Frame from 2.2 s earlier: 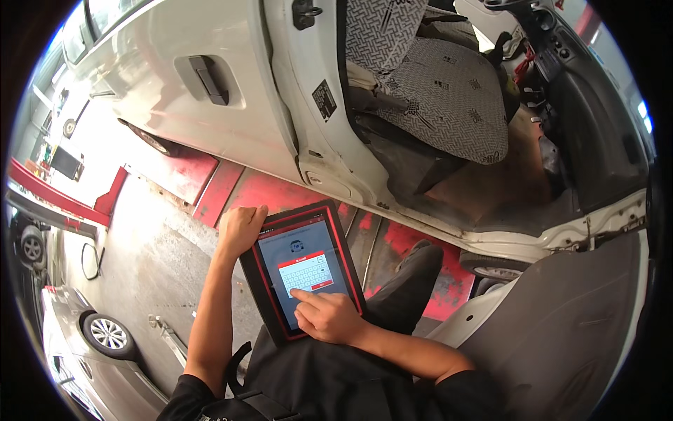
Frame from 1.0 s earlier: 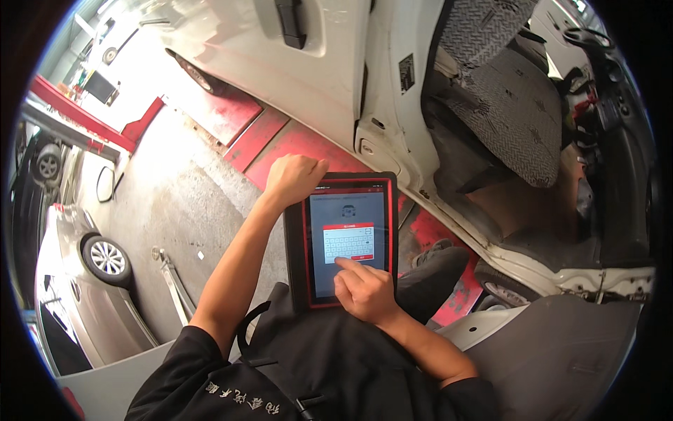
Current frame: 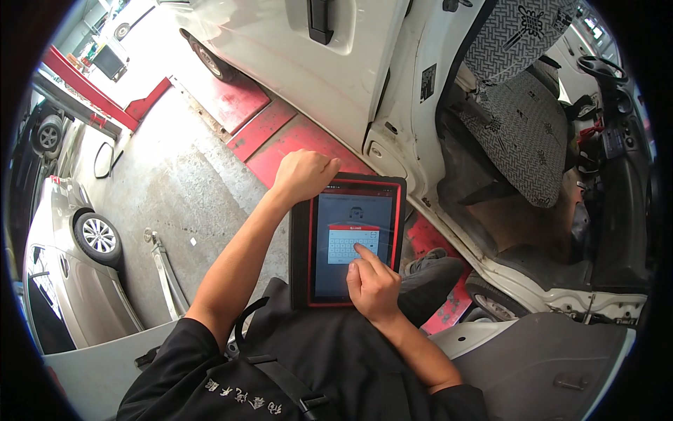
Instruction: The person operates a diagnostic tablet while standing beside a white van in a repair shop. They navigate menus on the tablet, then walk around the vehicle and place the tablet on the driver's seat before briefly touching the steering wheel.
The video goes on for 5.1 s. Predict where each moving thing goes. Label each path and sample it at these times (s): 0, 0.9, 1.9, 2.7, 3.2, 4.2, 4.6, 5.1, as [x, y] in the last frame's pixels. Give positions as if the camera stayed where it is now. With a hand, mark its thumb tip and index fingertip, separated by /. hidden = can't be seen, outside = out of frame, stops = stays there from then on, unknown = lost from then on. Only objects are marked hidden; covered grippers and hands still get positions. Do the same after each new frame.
right hand: [353, 264]/[357, 264] [334, 279]/[337, 277] [326, 281]/[334, 281] [327, 281]/[335, 280] [340, 280]/[345, 280] [333, 281]/[339, 279] [329, 281]/[333, 277] unknown

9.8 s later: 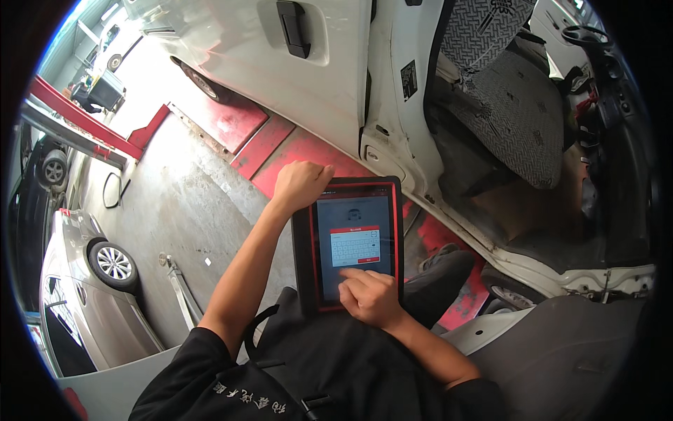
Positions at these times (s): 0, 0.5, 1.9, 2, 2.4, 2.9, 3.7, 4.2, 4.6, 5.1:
right hand: [345, 285]/[349, 285] [345, 275]/[350, 273] [343, 278]/[347, 277] [345, 277]/[348, 276] [345, 273]/[350, 271] [342, 269]/[344, 269] [346, 274]/[346, 273] stops

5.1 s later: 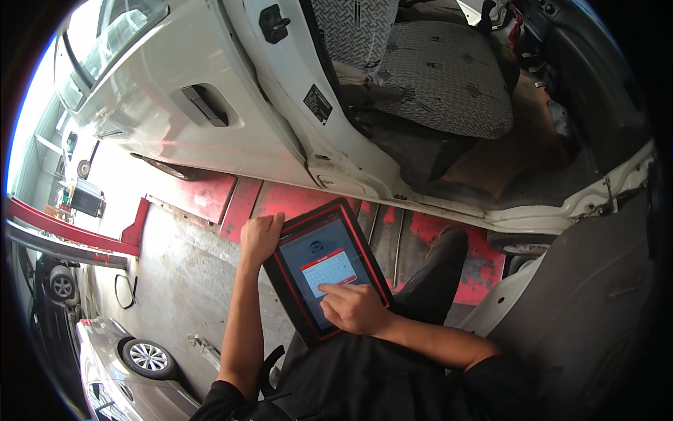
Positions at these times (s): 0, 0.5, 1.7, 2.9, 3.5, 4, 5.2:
right hand: [326, 303]/[331, 301] [328, 303]/[332, 300] [336, 288]/[340, 286] [332, 291]/[337, 291] [329, 293]/[335, 292] unknown

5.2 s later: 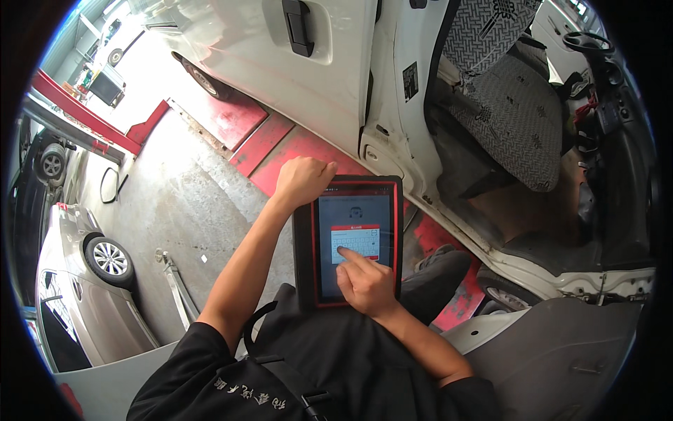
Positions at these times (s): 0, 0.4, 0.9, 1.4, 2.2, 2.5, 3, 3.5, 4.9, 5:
right hand: [341, 269]/[345, 268] [352, 265]/[357, 265] [354, 262]/[357, 261] [350, 262]/[354, 263] [345, 268]/[349, 268] [344, 270]/[348, 269] [349, 271]/[355, 273] [344, 267]/[347, 269] [359, 262]/[361, 264] [358, 262]/[360, 264]

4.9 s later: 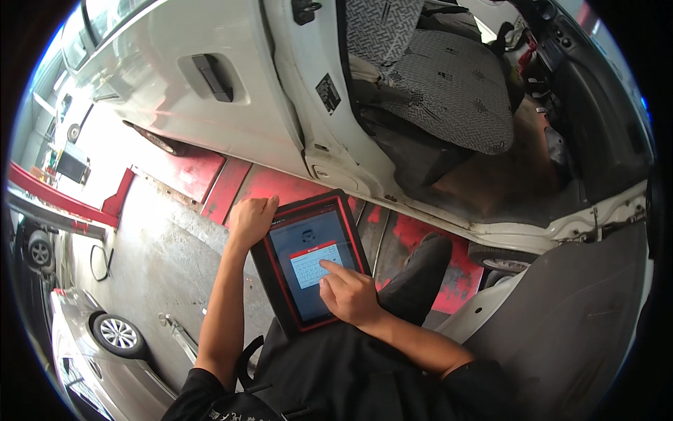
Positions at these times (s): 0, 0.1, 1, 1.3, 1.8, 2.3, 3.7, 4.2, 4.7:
black and red diagnostic tablet: [310, 262] [311, 262] [314, 265] [316, 264] [316, 264] [317, 264] [304, 263] [296, 268] [294, 271]
left hand: [275, 197]/[265, 215] [276, 197]/[264, 215] [278, 197]/[267, 216] [282, 195]/[270, 214] [282, 195]/[272, 215] [281, 196]/[273, 214] [259, 202]/[254, 221] [262, 201]/[254, 217] [258, 212]/[256, 224]
right hand: [325, 280]/[329, 282] [324, 281]/[328, 282] [324, 283]/[329, 281] [323, 283]/[326, 282] [321, 286]/[325, 285] [316, 286]/[320, 284] [335, 263]/[353, 228] [330, 255]/[336, 244] [330, 251]/[334, 252]

